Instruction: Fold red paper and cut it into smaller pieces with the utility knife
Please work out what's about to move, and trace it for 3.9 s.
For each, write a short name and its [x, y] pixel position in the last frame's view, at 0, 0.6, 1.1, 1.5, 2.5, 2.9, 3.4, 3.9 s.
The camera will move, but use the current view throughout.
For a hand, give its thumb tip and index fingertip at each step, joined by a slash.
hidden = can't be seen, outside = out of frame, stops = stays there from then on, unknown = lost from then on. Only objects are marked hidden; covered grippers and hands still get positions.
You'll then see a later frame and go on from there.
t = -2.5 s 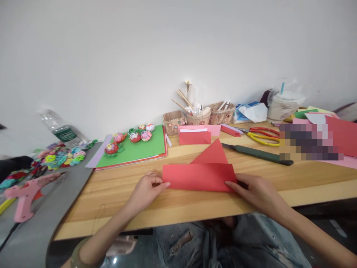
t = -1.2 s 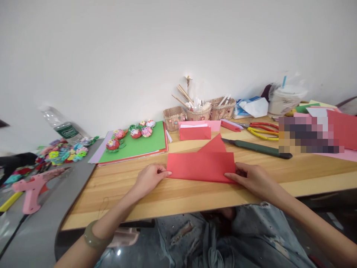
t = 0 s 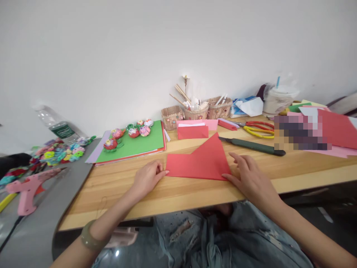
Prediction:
red paper sheet: [202, 162] [200, 162] [202, 162] [202, 162] [197, 167] [206, 187] [201, 196] [207, 184]
left hand: [166, 170]/[161, 173] [178, 178]/[198, 176] [161, 175]/[179, 175] [157, 176]/[173, 177] [153, 185]/[166, 184] [154, 179]/[164, 177] [188, 172]/[181, 153] [192, 168]/[190, 160]
right hand: [225, 172]/[225, 162] [219, 183]/[201, 175] [243, 186]/[218, 178] [251, 185]/[226, 178] [233, 208]/[223, 182] [260, 219]/[240, 200] [243, 206]/[232, 203] [239, 156]/[226, 159]

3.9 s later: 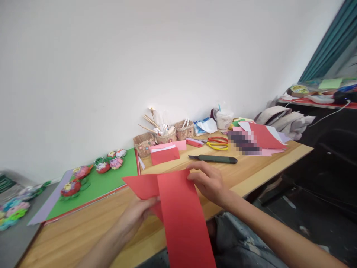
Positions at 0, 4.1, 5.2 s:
red paper sheet: [177, 208] [159, 189] [163, 195]
dark green utility knife: [214, 159] hidden [215, 223]
left hand: [162, 195]/[162, 186] [189, 246]/[183, 201] [174, 195]/[175, 189]

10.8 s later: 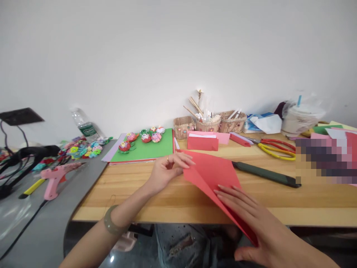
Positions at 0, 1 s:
red paper sheet: [215, 181] [201, 194]
left hand: [187, 168]/[187, 169] [169, 198]/[171, 195]
right hand: [235, 256]/[219, 197] [231, 194]/[233, 183]

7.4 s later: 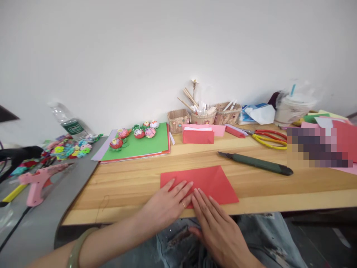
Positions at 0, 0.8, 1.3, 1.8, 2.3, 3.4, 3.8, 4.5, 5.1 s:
red paper sheet: [200, 185] [194, 187] [194, 189] [194, 189] [201, 200] [208, 185] [202, 181] [206, 186] [208, 209]
left hand: [185, 205]/[194, 192] [253, 246]/[235, 208] [168, 228]/[173, 207] [153, 222]/[163, 211] [164, 219]/[164, 201] [190, 215]/[192, 196] [196, 214]/[201, 199] [205, 217]/[202, 198] [193, 187]/[192, 182]
right hand: [189, 224]/[191, 198] [245, 231]/[235, 205] [248, 222]/[229, 203] [249, 220]/[228, 203] [253, 225]/[236, 213] [213, 177]/[209, 165] [209, 170]/[204, 155] [201, 179]/[200, 168] [203, 194]/[205, 188]

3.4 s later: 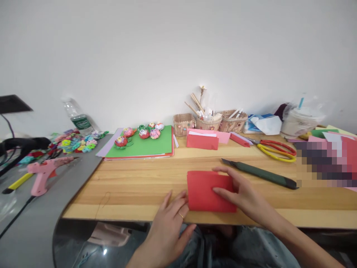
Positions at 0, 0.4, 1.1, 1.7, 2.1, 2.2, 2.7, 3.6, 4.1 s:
red paper sheet: [211, 191] [204, 187] [208, 192] [209, 216] [212, 224] [213, 224] [215, 224] [218, 227] [214, 215]
left hand: [190, 220]/[194, 201] [196, 220]/[202, 205] [206, 224]/[203, 205] [195, 192]/[194, 187] [203, 198]/[202, 196] [204, 199]/[203, 197] [204, 200]/[206, 199] [206, 202]/[206, 204] [188, 194]/[188, 198]
right hand: [216, 184]/[212, 171] [212, 176]/[207, 161] [203, 184]/[203, 174] [205, 200]/[207, 194] [210, 197]/[205, 203] [211, 198]/[206, 204] [213, 201]/[207, 206] [218, 205]/[211, 214] [235, 209]/[235, 206]

